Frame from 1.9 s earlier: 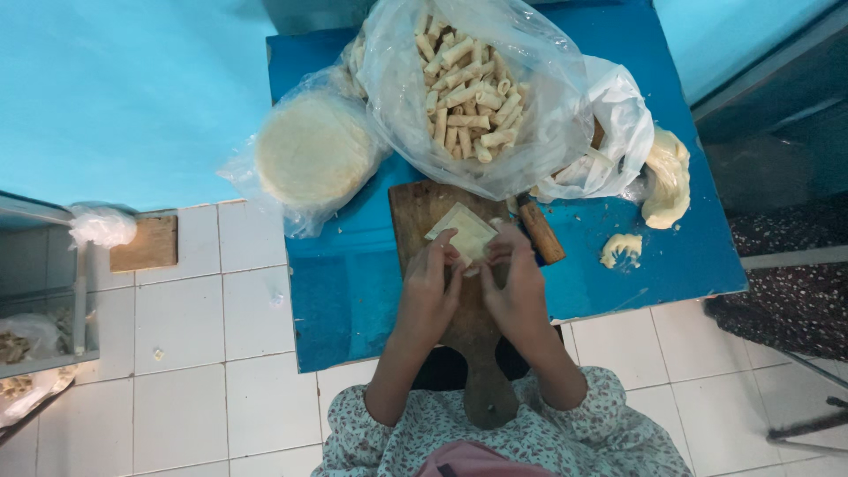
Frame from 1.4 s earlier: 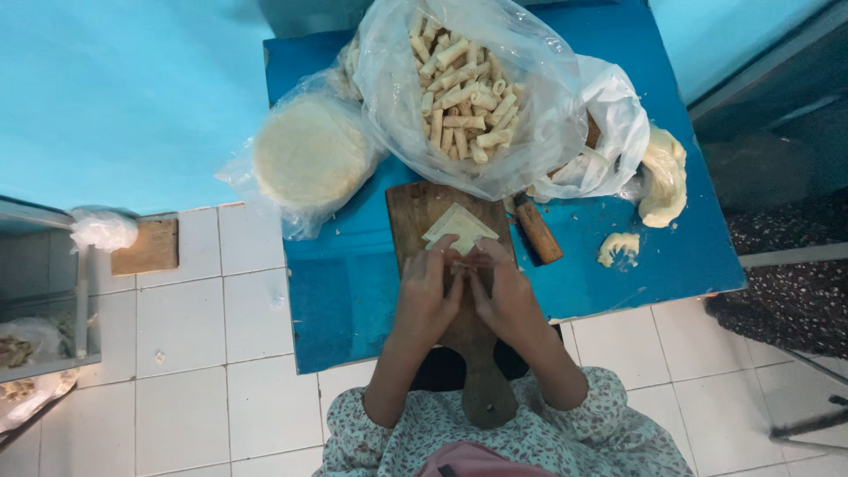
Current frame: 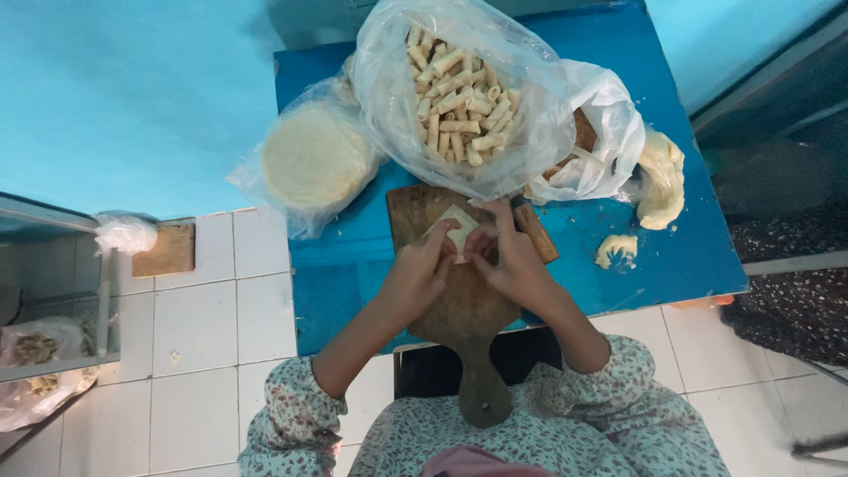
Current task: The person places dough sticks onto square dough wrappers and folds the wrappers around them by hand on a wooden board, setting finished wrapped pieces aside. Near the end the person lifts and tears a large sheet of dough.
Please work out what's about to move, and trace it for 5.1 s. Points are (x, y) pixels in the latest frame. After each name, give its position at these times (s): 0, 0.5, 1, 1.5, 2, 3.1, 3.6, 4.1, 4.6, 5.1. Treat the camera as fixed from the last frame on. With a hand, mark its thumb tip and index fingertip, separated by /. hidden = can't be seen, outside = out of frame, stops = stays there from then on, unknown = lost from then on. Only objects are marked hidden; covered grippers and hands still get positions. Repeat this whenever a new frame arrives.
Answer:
small dough wrapper piece: (458, 233) (456, 230) (458, 229) (459, 227) (456, 225) (454, 223) (469, 250) (490, 148) hidden hidden
left hand: (451, 257)/(456, 226) (454, 259)/(456, 231) (451, 261)/(449, 254) (448, 256)/(450, 246) (450, 257)/(449, 247) (448, 253)/(443, 242) (469, 262)/(450, 233) (462, 256)/(442, 221) (444, 248)/(426, 233) (438, 244)/(427, 230)
right hand: (472, 257)/(480, 206) (471, 264)/(472, 223) (471, 263)/(472, 225) (473, 255)/(469, 223) (471, 252)/(466, 225) (468, 236)/(467, 212) (480, 253)/(498, 217) (564, 186)/(600, 142) (586, 165)/(595, 147) (580, 158)/(594, 140)

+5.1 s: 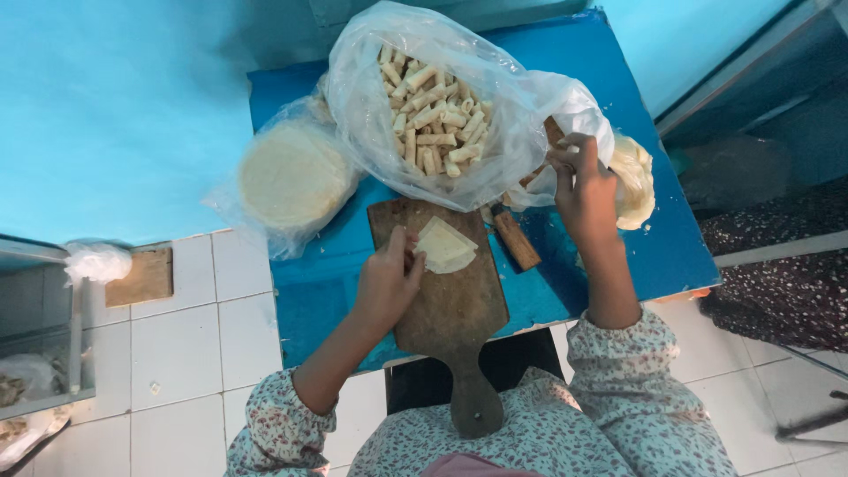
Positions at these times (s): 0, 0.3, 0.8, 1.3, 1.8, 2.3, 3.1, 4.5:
small white plastic spoon: (550, 159) (555, 168) (547, 210) (457, 254) (581, 182) (574, 148) stops
left hand: (423, 255)/(412, 241) (424, 256)/(414, 241) (425, 260)/(417, 239) (425, 254)/(417, 235) (436, 257)/(433, 242) (442, 266)/(437, 243) (444, 263)/(446, 245) (445, 263)/(442, 236)
right hand: (556, 162)/(568, 145) (578, 164)/(598, 149) (593, 209)/(620, 190) (497, 269)/(505, 264) (604, 192)/(641, 184) (471, 264)/(479, 233) (482, 255)/(492, 223) (467, 258)/(482, 226)

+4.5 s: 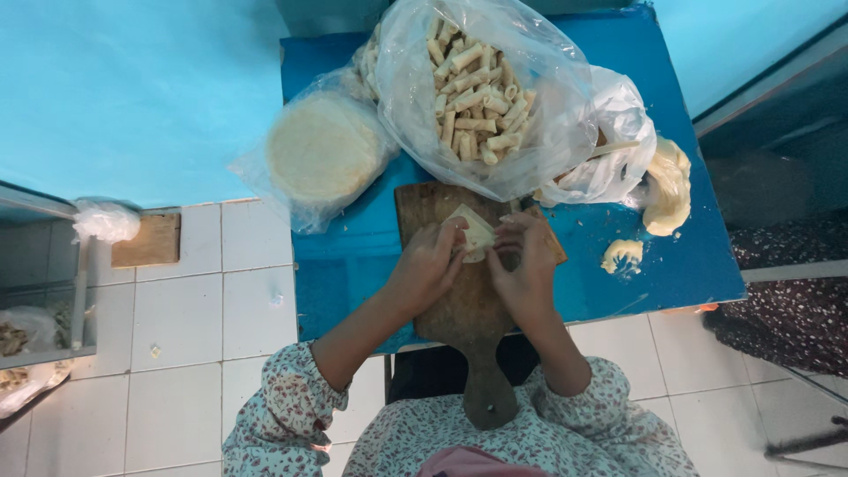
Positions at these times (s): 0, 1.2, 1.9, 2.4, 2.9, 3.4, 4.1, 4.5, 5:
small dough wrapper piece: (473, 232) (468, 225) (465, 221) (466, 215) (467, 215) (463, 217) (473, 229) (494, 110) hidden
small white plastic spoon: (611, 148) (611, 148) (611, 148) (611, 148) (611, 148) (611, 148) (611, 148) (601, 153) (593, 157)
left hand: (463, 254)/(464, 226) (456, 245)/(462, 216) (458, 249)/(457, 218) (451, 234)/(453, 231) (453, 242)/(453, 232) (451, 218)/(453, 208) (471, 235)/(457, 190) (461, 230)/(454, 198) (451, 240)/(432, 225)
right hand: (485, 251)/(505, 220) (477, 249)/(487, 215) (474, 247)/(479, 212) (475, 237)/(479, 211) (479, 238)/(481, 215) (479, 248)/(478, 224) (479, 235)/(488, 201) (583, 151)/(622, 108) (595, 160)/(611, 135)

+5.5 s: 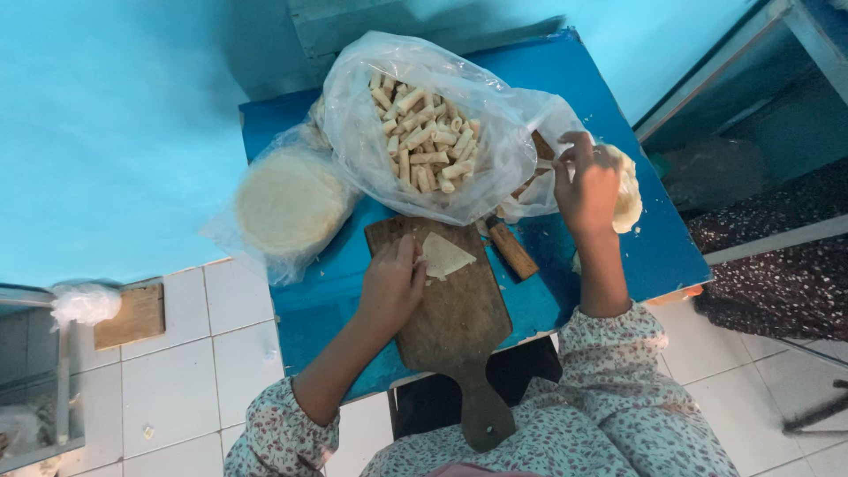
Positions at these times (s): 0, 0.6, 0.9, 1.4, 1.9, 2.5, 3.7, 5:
small white plastic spoon: (545, 164) (564, 141) (567, 141) (549, 163) (546, 160) (457, 254) (510, 223) (550, 168)
left hand: (426, 265)/(416, 255) (426, 266)/(417, 254) (420, 262)/(409, 249) (419, 263)/(409, 247) (417, 263)/(409, 238) (417, 262)/(408, 235) (432, 260)/(428, 239) (439, 263)/(434, 237)
right hand: (557, 162)/(564, 138) (589, 148)/(607, 118) (583, 150)/(612, 107) (555, 157)/(584, 119) (576, 156)/(612, 123) (488, 253)/(508, 216) (553, 234)/(588, 195) (451, 276)/(460, 238)

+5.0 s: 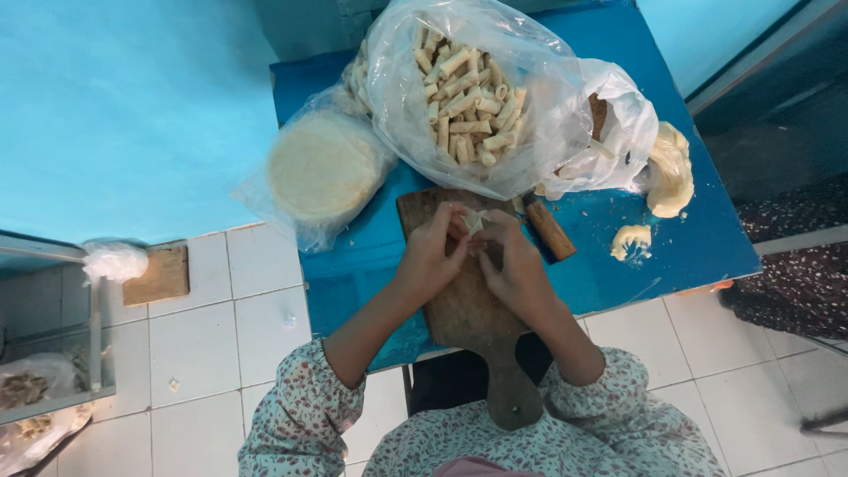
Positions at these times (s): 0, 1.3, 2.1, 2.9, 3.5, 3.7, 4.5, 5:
small dough wrapper piece: (473, 223) (466, 218) (465, 215) (449, 201) hidden hidden hidden hidden
stack of round dough sheets: (322, 168) (322, 168) (322, 168) (322, 168) (322, 168) (322, 168) (330, 163) (175, 144)
left hand: (466, 241)/(464, 213) (462, 241)/(459, 232) (460, 232)/(458, 221) (417, 197)/(419, 191) (382, 201)/(328, 142) (291, 149)/(217, 125) (327, 153)/(274, 149) (137, 119)/(115, 105)
right hand: (479, 254)/(491, 216) (480, 243)/(473, 216) (480, 234)/(467, 213) (467, 222)/(451, 195) (504, 163)/(523, 140) (478, 233)/(475, 224) (437, 254)/(465, 205) (302, 153)/(334, 96)

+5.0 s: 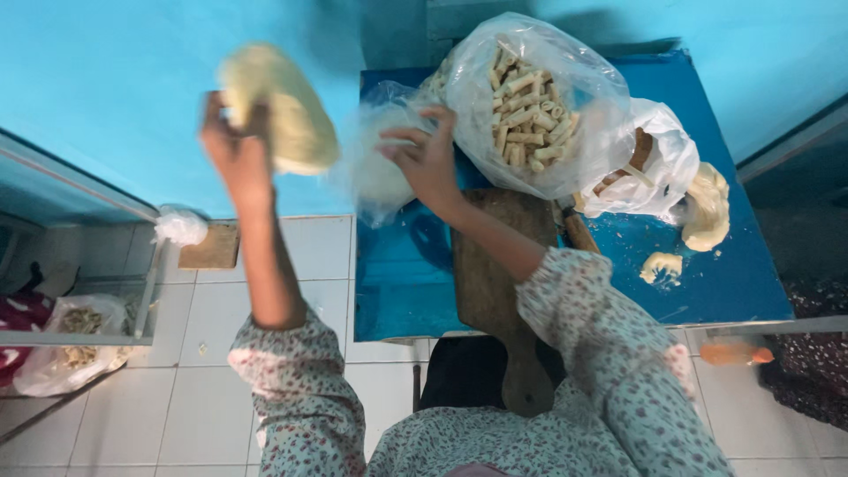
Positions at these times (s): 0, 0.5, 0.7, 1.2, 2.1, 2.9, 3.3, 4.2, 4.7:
stack of round dough sheets: (281, 110) (395, 237) (488, 259) (513, 277) (520, 297) (527, 312) (478, 318) (405, 315) (492, 289)
single torn dough sheet: hidden hidden hidden hidden hidden (539, 311) (540, 312) (516, 259) (525, 258)
left hand: (260, 85)/(248, 72) (380, 236)/(372, 218) (469, 285)/(470, 268) (512, 314)/(504, 297) (512, 313)/(503, 297) (532, 340)/(514, 330) (450, 313)/(454, 294) (362, 321)/(373, 295) (482, 322)/(488, 318)
right hand: (375, 136)/(411, 94) (448, 221)/(470, 198) (478, 323)/(515, 279) (519, 327)/(564, 294) (520, 347)/(557, 294) (537, 335)/(566, 297) (579, 296)/(597, 272) (488, 313)/(495, 275) (504, 349)/(536, 298)

